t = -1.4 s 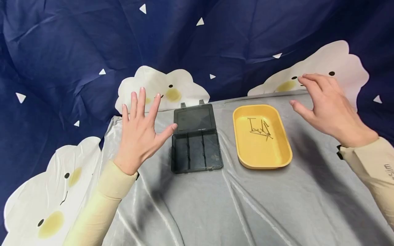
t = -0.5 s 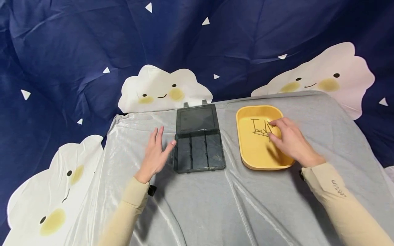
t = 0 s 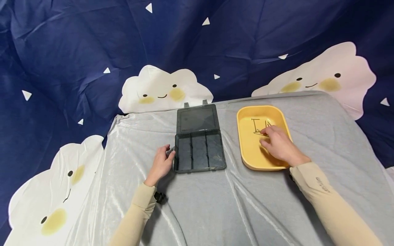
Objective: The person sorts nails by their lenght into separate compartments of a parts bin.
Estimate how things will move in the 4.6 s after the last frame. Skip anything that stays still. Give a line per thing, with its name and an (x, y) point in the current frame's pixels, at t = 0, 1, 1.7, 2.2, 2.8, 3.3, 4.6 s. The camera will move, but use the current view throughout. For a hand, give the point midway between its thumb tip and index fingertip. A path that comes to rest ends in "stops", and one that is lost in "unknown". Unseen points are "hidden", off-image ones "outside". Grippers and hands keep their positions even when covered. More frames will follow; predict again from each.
long dark nail: (259, 134) hidden hidden hidden (257, 150) (257, 151) (260, 140)
left hand: (177, 148) (180, 152) (180, 152) (181, 153) (183, 154) stops
right hand: (266, 137) (264, 139) (264, 139) (266, 147) (267, 153) (267, 154) (269, 143)

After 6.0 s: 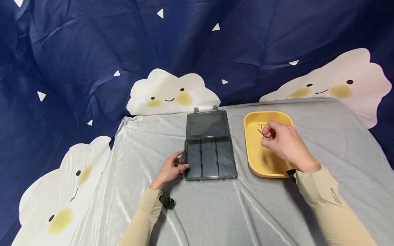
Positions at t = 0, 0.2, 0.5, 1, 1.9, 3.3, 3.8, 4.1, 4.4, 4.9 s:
long dark nail: (262, 133) (259, 133) (250, 131) (234, 132) (208, 137) (207, 143) hidden hidden hidden hidden
right hand: (270, 138) (267, 138) (258, 136) (241, 135) (217, 144) (215, 145) (220, 141) (226, 138) (235, 131) (256, 117)

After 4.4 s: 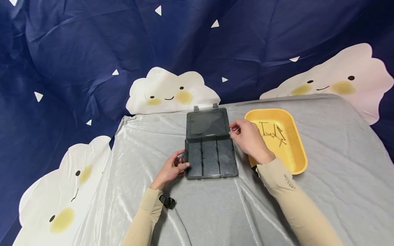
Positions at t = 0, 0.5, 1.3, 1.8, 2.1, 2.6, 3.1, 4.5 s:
long dark nail: (263, 128) hidden hidden hidden (260, 125) (255, 134) (252, 136) (255, 134)
right hand: (235, 129) (256, 115) (266, 126) (267, 130) (268, 131) (264, 137) stops

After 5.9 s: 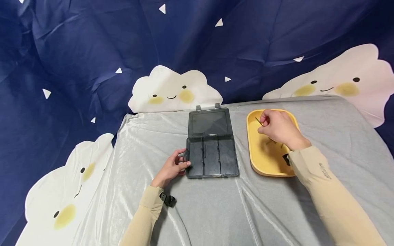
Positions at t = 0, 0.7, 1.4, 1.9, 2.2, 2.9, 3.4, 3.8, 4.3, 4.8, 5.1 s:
long dark nail: (258, 121) (254, 118) (245, 118) (234, 126) (225, 136) (215, 148) (212, 156) (211, 159) (211, 160) (210, 162) hidden
right hand: (266, 126) (263, 123) (252, 123) (241, 131) (233, 138) (223, 152) (220, 159) stops

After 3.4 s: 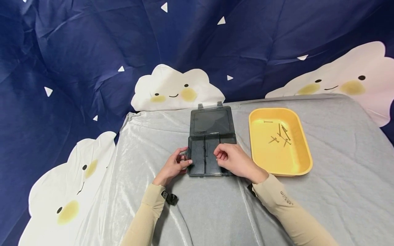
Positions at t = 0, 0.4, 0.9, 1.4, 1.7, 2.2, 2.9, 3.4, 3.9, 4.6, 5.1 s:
right hand: (221, 158) (221, 161) (221, 162) (220, 162) (222, 161) (223, 160) (248, 136) (269, 119) (276, 122) (281, 134) (280, 134)

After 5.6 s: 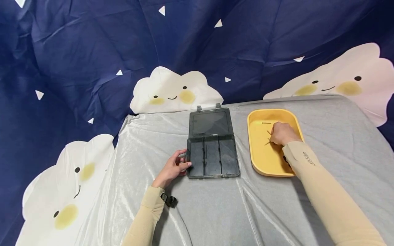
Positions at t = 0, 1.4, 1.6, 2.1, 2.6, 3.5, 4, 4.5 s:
long dark nail: (270, 133) (269, 127) (269, 126) (269, 125) (267, 123) (259, 119) (254, 119) (245, 119)
right hand: (277, 138) (276, 132) (276, 131) (275, 129) (274, 127) (268, 123) (262, 122) (255, 123)

